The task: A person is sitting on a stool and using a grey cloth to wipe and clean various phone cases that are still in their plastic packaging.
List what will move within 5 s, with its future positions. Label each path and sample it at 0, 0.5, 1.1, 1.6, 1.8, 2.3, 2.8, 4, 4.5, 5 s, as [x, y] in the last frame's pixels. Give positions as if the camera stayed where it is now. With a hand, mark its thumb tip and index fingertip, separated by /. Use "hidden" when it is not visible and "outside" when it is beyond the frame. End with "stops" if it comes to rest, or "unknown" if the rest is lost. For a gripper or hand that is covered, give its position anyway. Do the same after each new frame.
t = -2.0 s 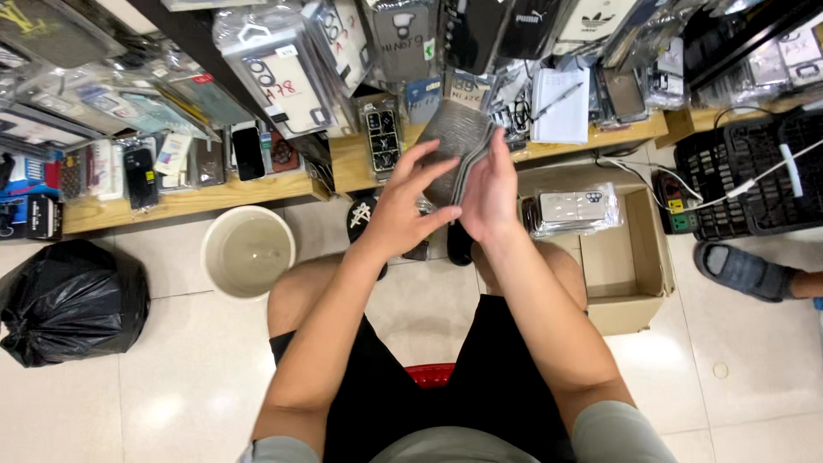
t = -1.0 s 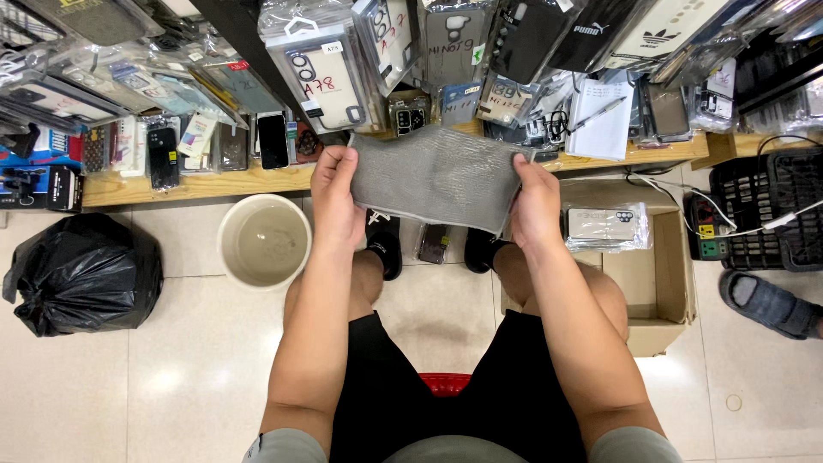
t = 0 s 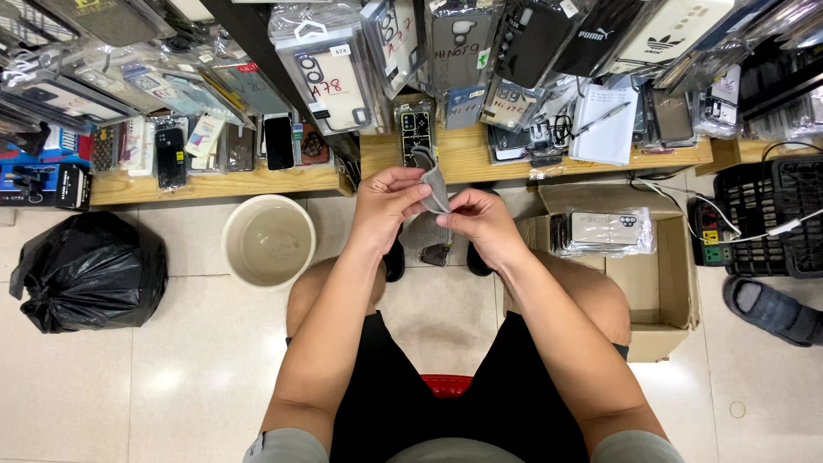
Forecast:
grey cloth: [431, 193] [434, 198] [437, 188] [433, 182] [428, 185] [503, 399] [445, 390] [444, 456] outside [397, 443]
left hand: [430, 188]/[421, 170] [338, 131]/[367, 143] [374, 167]/[365, 153] [366, 180]/[351, 145] [344, 193]/[328, 165] [493, 349]/[475, 342] [423, 374]/[415, 362] [460, 447]/[438, 428] outside outside
right hand: [437, 218]/[447, 210] [513, 169]/[504, 168] [526, 168]/[541, 137] [516, 183]/[526, 159] [533, 185]/[542, 165] [471, 366]/[468, 370] [470, 381]/[484, 367] [461, 433]/[466, 453] [457, 450]/outside [440, 409]/[446, 417]

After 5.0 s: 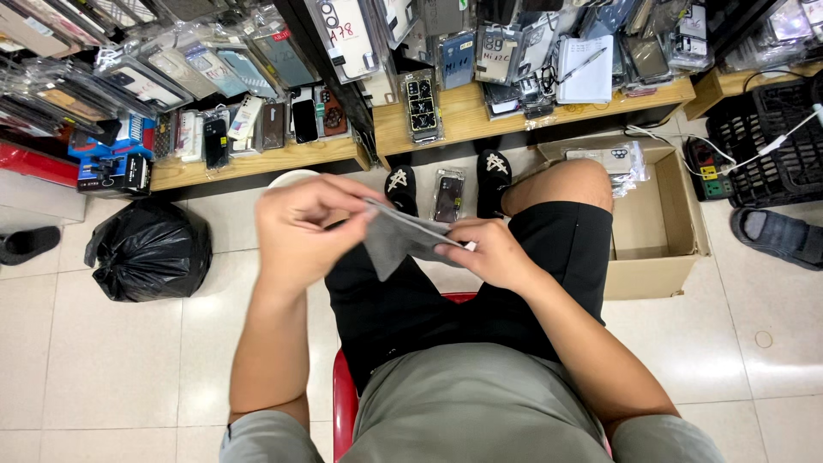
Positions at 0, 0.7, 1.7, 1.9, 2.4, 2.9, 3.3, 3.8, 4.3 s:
grey cloth: [405, 237] [421, 204] [440, 163] [453, 186] [448, 209] [450, 211] [456, 212] [434, 234] [432, 234]
left hand: [381, 213]/[372, 214] [300, 177]/[280, 179] [349, 161]/[344, 147] [393, 179]/[386, 167] [449, 211]/[437, 200] [450, 224]/[439, 214] [442, 236]/[429, 216] [420, 234]/[417, 220] [395, 232]/[390, 210]
right hand: [443, 248]/[448, 253] [523, 204]/[537, 189] [538, 137]/[550, 132] [519, 161]/[529, 162] [455, 216]/[461, 210] [443, 231]/[448, 218] [444, 247]/[442, 229] [444, 252]/[448, 235] [470, 237]/[471, 232]

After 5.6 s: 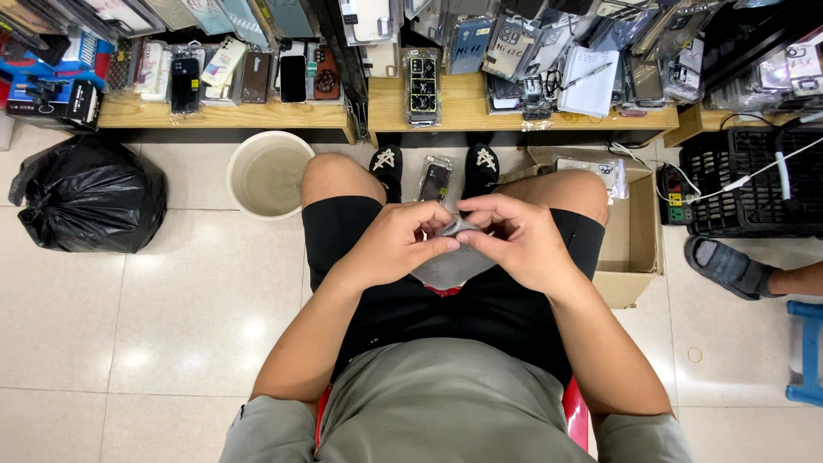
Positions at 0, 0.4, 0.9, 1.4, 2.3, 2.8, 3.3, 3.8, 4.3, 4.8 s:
grey cloth: [451, 257] [436, 234] [444, 199] [458, 224] [542, 157] [552, 176] [544, 147] [502, 186] [469, 149] [433, 210]
dark brown phone case in clear plastic packaging: [435, 181] [435, 181] [435, 181] [435, 181] [437, 145] [433, 137] [480, 30] [461, 96] [443, 164] [403, 129]
left hand: [456, 245]/[452, 232] [424, 210]/[421, 210] [481, 238]/[489, 227] [429, 173]/[426, 198] [438, 202]/[421, 192] [442, 200]/[415, 178] [501, 131]/[463, 111] [438, 181]/[429, 154] [439, 215]/[441, 169] [384, 182]/[397, 144]
right hand: [459, 238]/[455, 208] [477, 240]/[471, 224] [486, 216]/[457, 223] [485, 208]/[462, 203] [573, 150]/[561, 145] [589, 166]/[564, 164] [570, 144]/[551, 135] [515, 184]/[507, 169] [437, 211]/[434, 153] [410, 262]/[400, 222]

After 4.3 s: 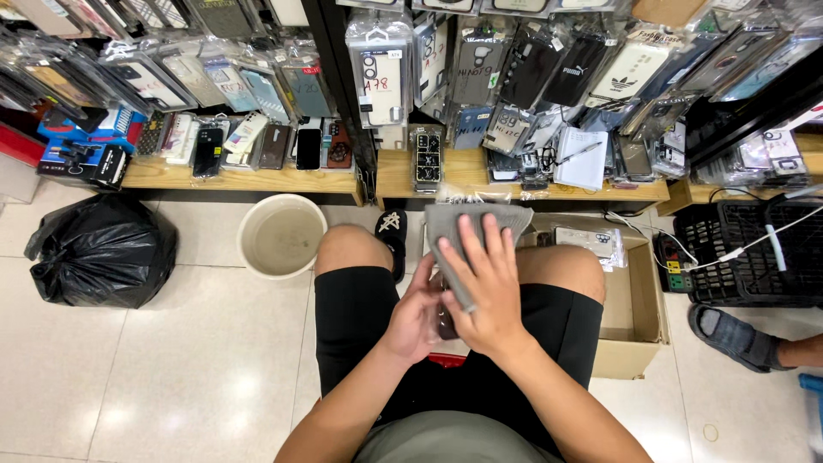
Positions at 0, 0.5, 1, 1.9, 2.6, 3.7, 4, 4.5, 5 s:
grey cloth: [471, 238] [437, 291] [475, 306] [433, 287] [478, 262] [476, 302] [484, 253] [460, 316] [458, 325]
dark brown phone case in clear plastic packaging: [449, 277] [424, 258] [391, 258] [419, 250] [427, 304] [395, 271] [455, 315] [401, 280] [431, 292]
left hand: [442, 293]/[444, 248] [391, 265]/[404, 227] [378, 248]/[378, 215] [407, 241]/[419, 211] [408, 256]/[415, 226] [350, 231]/[356, 192] [415, 256]/[432, 245] [356, 234]/[368, 212] [403, 270]/[418, 256]
right hand: [441, 295]/[438, 240] [413, 341]/[405, 302] [513, 295]/[499, 287] [406, 342]/[397, 298] [467, 326]/[450, 259] [513, 293]/[502, 291] [484, 278]/[477, 228] [460, 324]/[437, 308] [445, 394]/[431, 331]

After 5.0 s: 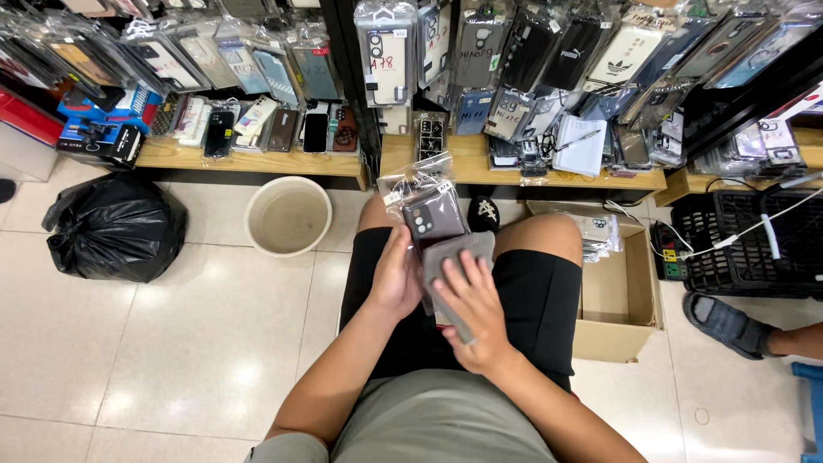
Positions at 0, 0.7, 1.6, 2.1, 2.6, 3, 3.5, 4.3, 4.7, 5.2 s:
grey cloth: [458, 273] [488, 217] [438, 269] [401, 324] [432, 279] [453, 264] [472, 275] [472, 256] [459, 294] [429, 304]
dark brown phone case in clear plastic packaging: [433, 225] [451, 296] [428, 302] [388, 246] [421, 310] [429, 311] [383, 240] [397, 269] [373, 236] [403, 234]
left hand: [408, 228]/[422, 216] [446, 289]/[453, 246] [424, 272]/[447, 258] [358, 239]/[398, 222] [410, 285]/[437, 259] [445, 325]/[439, 262] [383, 258]/[369, 225] [427, 282]/[413, 257] [396, 255]/[378, 227] [390, 268]/[421, 246]
right hand: [444, 334]/[432, 279] [498, 223]/[488, 203] [424, 318]/[418, 261] [401, 380]/[382, 320] [413, 322]/[406, 264] [425, 290]/[424, 249] [500, 265]/[484, 261] [478, 254]/[477, 227] [479, 280]/[471, 254] [404, 348]/[394, 302]

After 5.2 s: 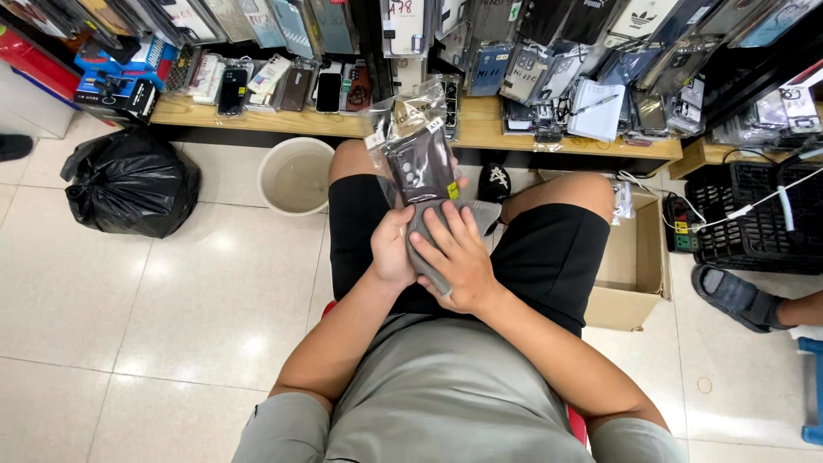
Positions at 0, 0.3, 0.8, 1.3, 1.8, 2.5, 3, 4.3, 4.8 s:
grey cloth: [444, 238] [447, 221] [479, 179] [477, 195] [469, 194] [448, 233] [438, 264] [477, 176] [459, 106]
dark brown phone case in clear plastic packaging: [420, 167] [436, 168] [445, 233] [438, 231] [443, 242] [438, 214] [425, 193] [444, 104] [459, 155]
left hand: [406, 201]/[438, 182] [405, 194]/[446, 183] [430, 233]/[455, 219] [436, 259]/[434, 205] [445, 262]/[448, 199] [413, 187]/[437, 192] [391, 154]/[410, 153] [409, 86]/[427, 88] [454, 138]/[453, 147]
right hand: [418, 281]/[409, 234] [422, 263]/[414, 213] [480, 191]/[477, 150] [482, 212]/[474, 177] [438, 237]/[432, 189] [420, 279]/[409, 247] [424, 305]/[410, 283] [487, 145]/[474, 161] [445, 136]/[441, 107]

